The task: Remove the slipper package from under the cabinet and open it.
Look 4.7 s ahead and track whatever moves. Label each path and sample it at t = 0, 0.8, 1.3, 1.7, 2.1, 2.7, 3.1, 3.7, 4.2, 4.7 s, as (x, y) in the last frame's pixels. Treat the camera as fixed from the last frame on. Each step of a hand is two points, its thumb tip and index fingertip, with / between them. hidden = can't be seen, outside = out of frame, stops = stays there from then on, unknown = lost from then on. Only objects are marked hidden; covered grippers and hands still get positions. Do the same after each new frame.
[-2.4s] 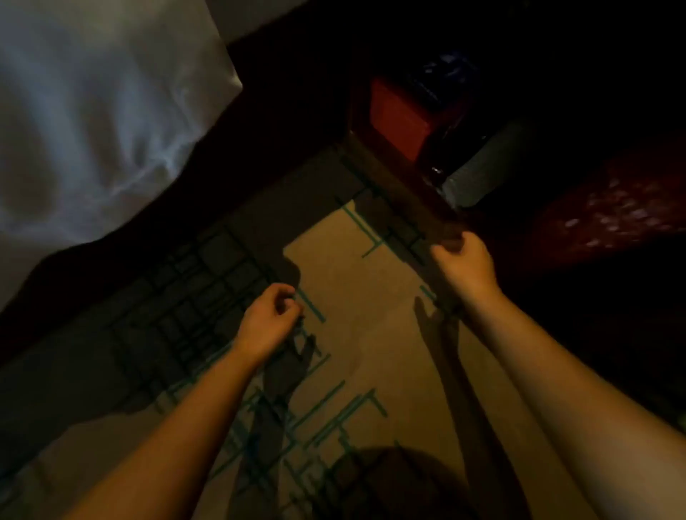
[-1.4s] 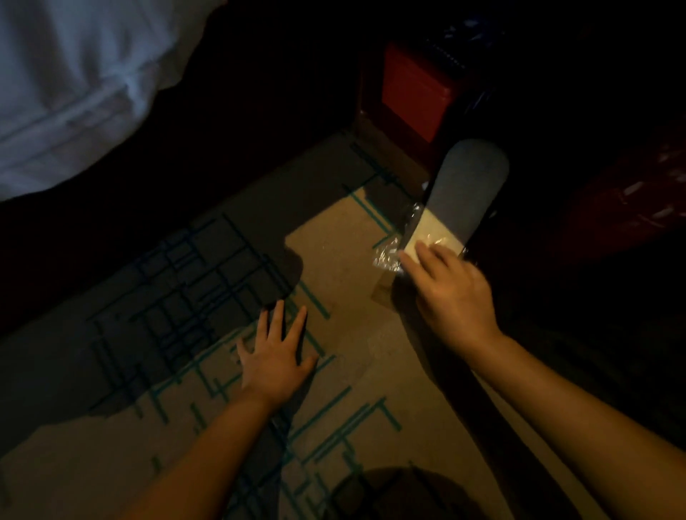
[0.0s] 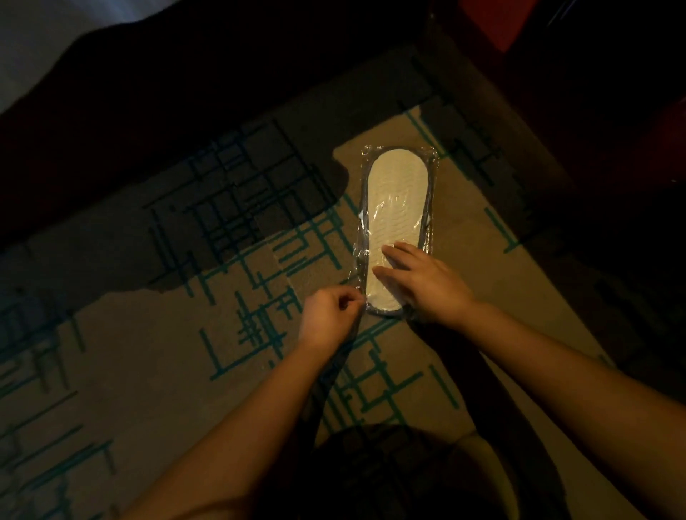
white slipper with grey trim: (396, 227) (394, 216) (378, 220) (378, 222) (391, 223) (351, 245) (384, 290) (400, 267) (358, 267) (358, 266)
clear plastic wrapper: (396, 227) (393, 218) (377, 228) (379, 230) (386, 224) (332, 224) (338, 218) (400, 202) (357, 182) (363, 128)
left hand: (359, 299)/(365, 296) (395, 362)/(397, 307) (374, 377)/(385, 327) (368, 268)/(368, 283) (383, 285)/(387, 286) (354, 260)/(354, 258) (356, 266)/(352, 263) (388, 325)/(393, 312) (343, 346)/(353, 330) (335, 347)/(347, 331)
right hand: (395, 292)/(373, 261) (396, 283)/(375, 251) (397, 281)/(376, 244) (418, 353)/(405, 322) (428, 294)/(426, 293) (405, 295)/(412, 281) (418, 304)/(419, 285) (411, 249)/(411, 250) (401, 187)/(407, 179) (373, 189)/(387, 184)

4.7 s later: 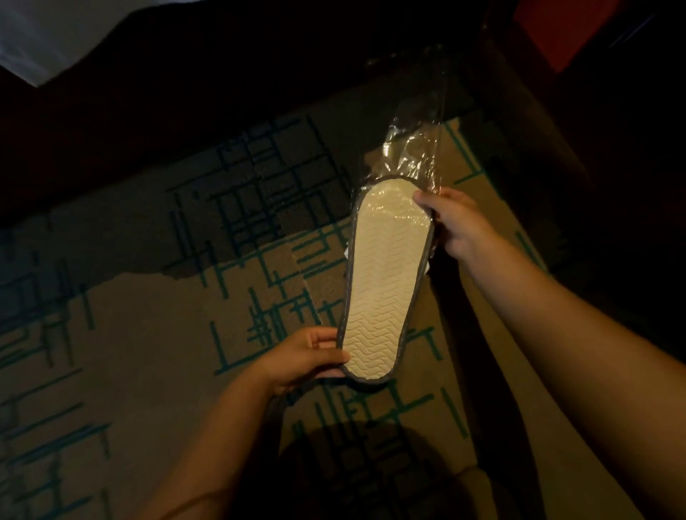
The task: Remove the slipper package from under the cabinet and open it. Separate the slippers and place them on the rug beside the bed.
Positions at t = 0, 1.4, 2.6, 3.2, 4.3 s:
white slipper with grey trim: (384, 279) (358, 240) (409, 233) (358, 236) (405, 273)
white slipper with grey trim: hidden hidden (348, 269) (328, 275) (308, 281)
clear plastic wrapper: (405, 137) (470, 153) stops
left hand: (347, 357)/(361, 343) (342, 319)/(353, 299) (348, 325)/(358, 322) (278, 252)/(276, 254) (261, 293)/(263, 298)
right hand: (406, 200)/(420, 196) (377, 266)/(372, 257) (435, 248)/(430, 231) (383, 271)/(381, 260) (451, 213)/(438, 216)

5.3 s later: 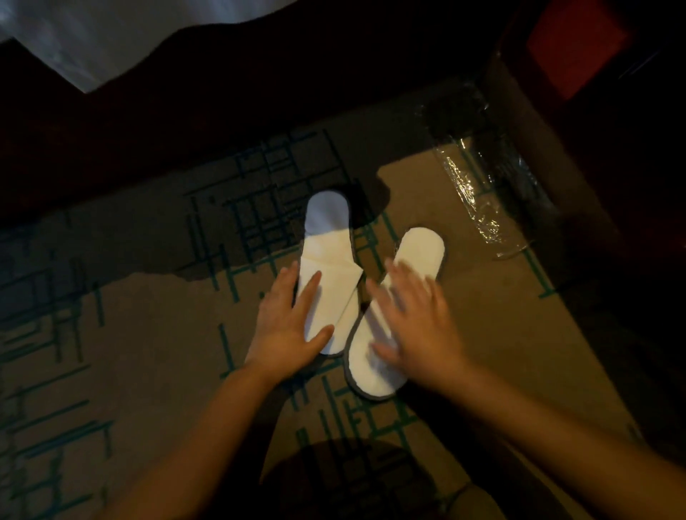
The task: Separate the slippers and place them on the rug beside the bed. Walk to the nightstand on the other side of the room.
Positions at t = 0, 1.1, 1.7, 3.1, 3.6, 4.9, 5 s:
white slipper with grey trim: (399, 306) (392, 234) (390, 185) (379, 157) stops
white slipper with grey trim: (329, 270) (332, 253) (329, 209) (323, 191) stops
left hand: (332, 322)/(316, 269) (350, 332)/(348, 279) (358, 279)/(348, 230) (296, 273)/(287, 263) unknown
right hand: (365, 337)/(366, 273) (405, 316)/(382, 273) (409, 257)/(381, 226) (407, 256)/(408, 239) unknown

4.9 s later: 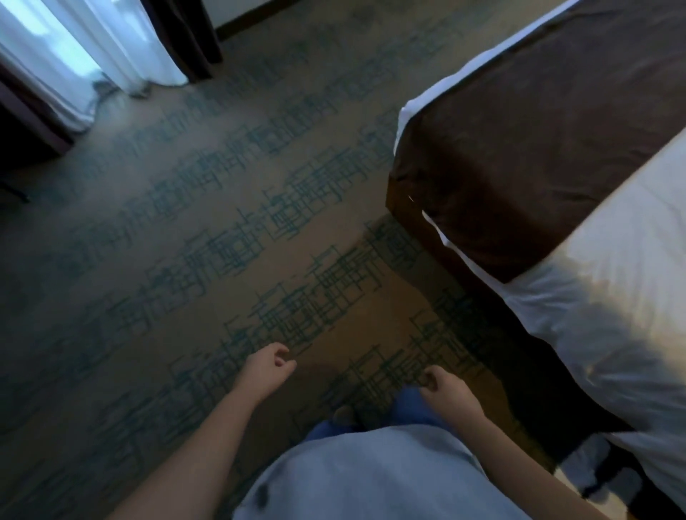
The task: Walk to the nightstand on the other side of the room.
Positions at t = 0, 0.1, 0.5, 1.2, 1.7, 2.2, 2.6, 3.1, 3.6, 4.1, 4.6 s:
left hand: (293, 362)/(288, 353) (287, 320)/(283, 314) (281, 233)/(276, 233) (244, 83)/(243, 88) (295, 11)/(294, 16) outside outside outside outside outside outside
right hand: (419, 386)/(422, 374) (411, 354)/(414, 344) (384, 201)/(387, 197) (325, 83)/(332, 86) (366, 29)/(372, 37) outside outside outside outside outside outside

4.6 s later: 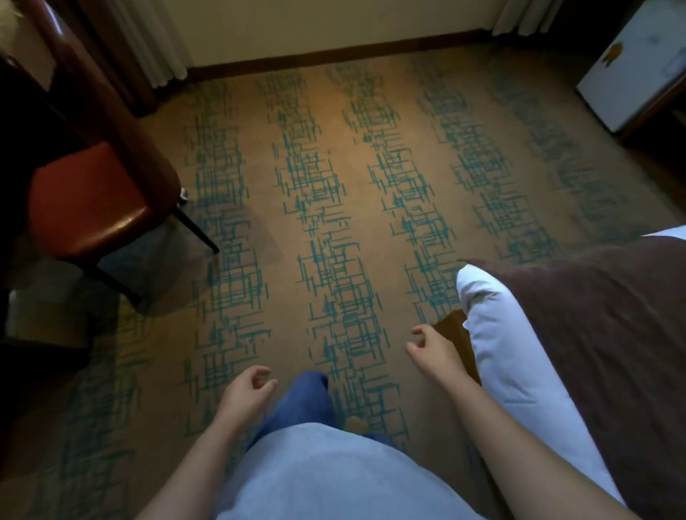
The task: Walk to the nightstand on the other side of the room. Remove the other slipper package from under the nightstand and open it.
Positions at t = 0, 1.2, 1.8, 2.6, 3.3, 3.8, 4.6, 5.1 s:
left hand: (274, 385)/(270, 377) (427, 119)/(423, 122) (517, 78)/(514, 83) (639, 69)/(634, 73) outside outside (667, 192)/(666, 192) (644, 208)/(661, 200)
right hand: (407, 343)/(410, 332) (505, 163)/(508, 169) (583, 118)/(586, 126) outside outside outside (682, 213)/outside outside

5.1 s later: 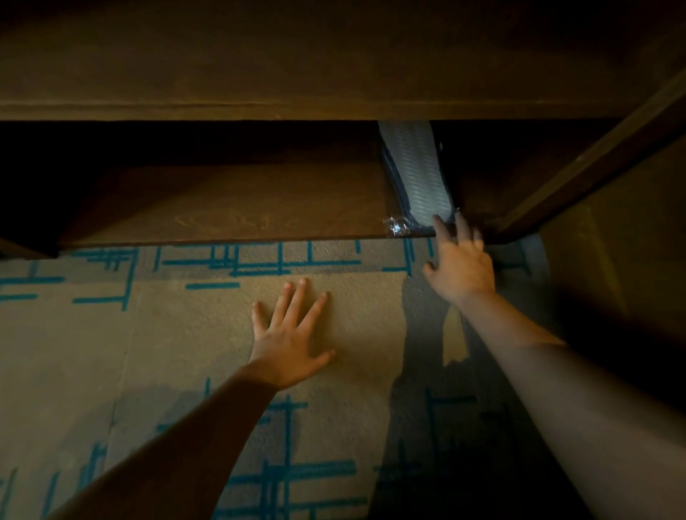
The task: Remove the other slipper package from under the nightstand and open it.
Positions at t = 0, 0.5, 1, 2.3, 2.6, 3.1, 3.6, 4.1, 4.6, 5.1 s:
stacked pair of white slippers: (416, 174) (416, 176) (396, 302) (388, 336) (390, 342) (396, 346) (398, 344) (404, 348) (371, 336) (369, 359)
clear plastic wrapper: (415, 178) (414, 180) (395, 308) (387, 346) (388, 349) (394, 354) (393, 350) (396, 353) (359, 319) (278, 295)
left hand: (335, 350)/(322, 287) (336, 350)/(319, 287) (335, 398)/(318, 338) (374, 480)/(383, 464) outside/(368, 486) (349, 389)/(348, 407) (389, 384)/(381, 375) (394, 379)/(394, 366) (376, 365)/(371, 352) (308, 334)/(307, 328)
right hand: (424, 263)/(437, 212) (430, 254)/(413, 215) (411, 401)/(389, 365) (410, 384)/(379, 357) (395, 408)/(386, 362) (403, 432)/(400, 426) (405, 419)/(409, 394) (424, 414)/(445, 396) (418, 406)/(438, 376) (452, 398)/(455, 374)

